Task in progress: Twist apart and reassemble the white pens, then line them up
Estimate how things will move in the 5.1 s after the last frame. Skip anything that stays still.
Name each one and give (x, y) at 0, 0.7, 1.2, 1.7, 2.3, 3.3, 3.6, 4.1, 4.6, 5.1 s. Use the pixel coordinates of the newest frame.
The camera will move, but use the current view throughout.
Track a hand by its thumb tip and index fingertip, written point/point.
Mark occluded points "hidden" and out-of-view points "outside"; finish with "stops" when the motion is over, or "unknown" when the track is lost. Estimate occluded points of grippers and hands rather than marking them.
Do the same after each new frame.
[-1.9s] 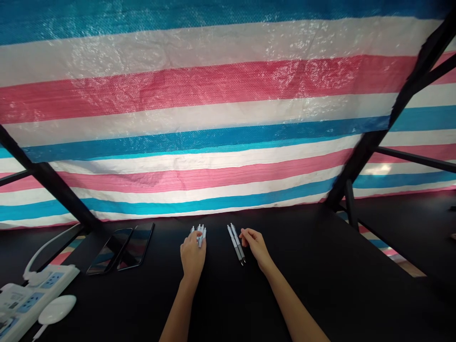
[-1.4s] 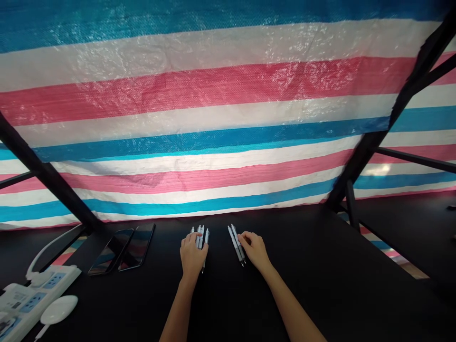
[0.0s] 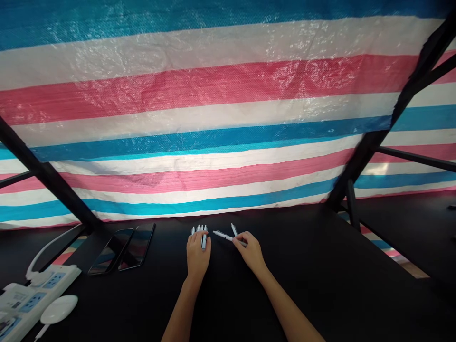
white pen: (229, 238) (227, 239) (231, 244) (227, 244) (226, 241) (227, 237) (228, 238) (229, 236) (223, 238) (215, 238)
left hand: (208, 236)/(209, 233) (214, 239)/(216, 231) (219, 242)/(224, 239) (214, 238)/(216, 247) (209, 236)/(212, 243) (215, 238)/(215, 234) (214, 237)/(216, 235) (217, 239)/(217, 233) (206, 232)/(208, 244) (197, 232)/(198, 248)
right hand: (234, 237)/(235, 244) (237, 232)/(237, 250) (238, 235)/(243, 255) (235, 237)/(237, 250) (235, 237)/(235, 246) (235, 238)/(235, 238) (236, 236)/(235, 237) (238, 234)/(236, 236) (237, 239)/(236, 238) (243, 237)/(241, 235)

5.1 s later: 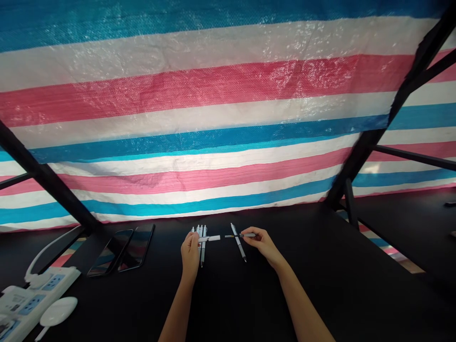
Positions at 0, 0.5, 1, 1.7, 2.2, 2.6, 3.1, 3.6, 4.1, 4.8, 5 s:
white pen: (214, 237) (215, 240) (219, 240) (228, 240) stops
left hand: (197, 232)/(197, 248) (198, 232)/(197, 247) (202, 232)/(202, 248) (217, 235)/(216, 245) (219, 240)/(220, 237) (217, 236)/(214, 229) (217, 237)/(218, 234) (213, 234)/(216, 233) (217, 236)/(218, 233) stops
right hand: (243, 237)/(240, 235) (241, 239)/(240, 238) (239, 240)/(237, 239) (235, 241)/(234, 239) (238, 235)/(240, 246) (238, 234)/(238, 241) (237, 236)/(236, 238) (237, 236)/(236, 238) (239, 233)/(238, 240) (239, 232)/(235, 238) (239, 232)/(233, 238)

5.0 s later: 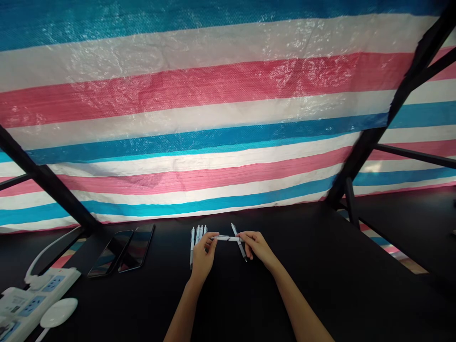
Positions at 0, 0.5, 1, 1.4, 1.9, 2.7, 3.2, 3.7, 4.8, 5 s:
white pen: (229, 238) (229, 239) (221, 240) (205, 258) (206, 266) (213, 267) (214, 263) (215, 252) (209, 233) (209, 232)
left hand: (216, 238)/(219, 234) (217, 239)/(217, 234) (213, 232)/(218, 231) (190, 228)/(196, 243) (195, 231)/(194, 250) (212, 232)/(214, 243) (209, 230)/(217, 241) (214, 236)/(208, 228) (213, 242)/(214, 232) (212, 242)/(213, 233)
right hand: (239, 232)/(233, 238) (239, 233)/(230, 237) (229, 246)/(221, 240) (233, 239)/(229, 235) (236, 237)/(230, 236) (236, 236)/(231, 235) (236, 236)/(232, 236) (236, 237)/(231, 236) (235, 238)/(234, 238) (235, 245)/(234, 241)

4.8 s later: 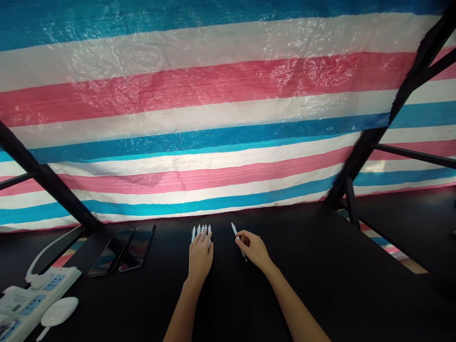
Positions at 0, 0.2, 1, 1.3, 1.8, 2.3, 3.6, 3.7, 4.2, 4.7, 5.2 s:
white pen: (237, 237) (238, 239) (229, 235) (228, 237) (232, 243) (231, 245) (232, 243) (231, 244) (229, 245) (229, 247) (231, 243)
left hand: (214, 242)/(214, 232) (213, 241)/(213, 232) (217, 238)/(214, 225) (219, 239)/(216, 226) (224, 244)/(225, 246) (220, 240)/(218, 252) (221, 241)/(222, 244) (220, 240)/(221, 245) (217, 240)/(218, 250) (217, 240)/(216, 254) (220, 241)/(222, 243)
right hand: (236, 238)/(234, 237) (235, 245)/(234, 240) (236, 238)/(229, 236) (237, 236)/(233, 243) (242, 233)/(239, 233) (245, 234)/(239, 237) (244, 241)/(242, 245) (244, 241)/(242, 246) (245, 240)/(242, 247) (245, 239)/(239, 248) (247, 237)/(243, 241)

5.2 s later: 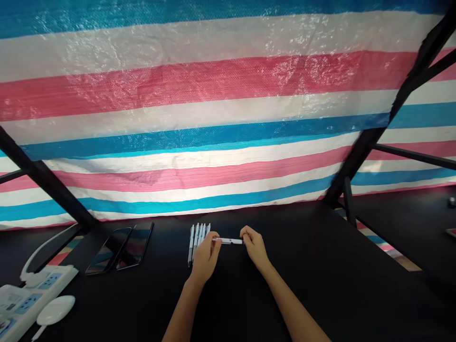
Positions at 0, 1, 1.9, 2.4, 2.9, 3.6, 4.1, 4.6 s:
white pen: (231, 241) (227, 243) (221, 237) stops
left hand: (219, 239)/(221, 241) (223, 234)/(219, 255) (211, 229)/(209, 250) (212, 230)/(209, 250) (213, 231)/(209, 252) (212, 233)/(209, 253) (207, 230)/(206, 250) (213, 231)/(210, 252)
right hand: (246, 235)/(242, 240) (239, 237)/(234, 247) (236, 232)/(239, 244) (234, 234)/(234, 242) (233, 236)/(231, 243) (231, 242)/(229, 248) (232, 237)/(225, 240) (232, 235)/(226, 237)

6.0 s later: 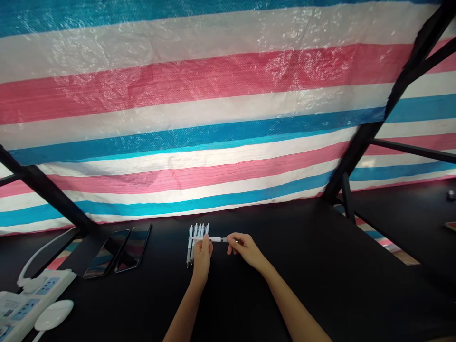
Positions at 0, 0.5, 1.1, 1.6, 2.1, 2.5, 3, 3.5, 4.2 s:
right hand: (227, 238)/(222, 242) (225, 240)/(221, 246) (233, 238)/(231, 235) (236, 236)/(234, 234) (234, 239)/(232, 238) (229, 242)/(227, 240) (227, 241)/(226, 243) (226, 240)/(225, 240) (223, 245)/(227, 244)

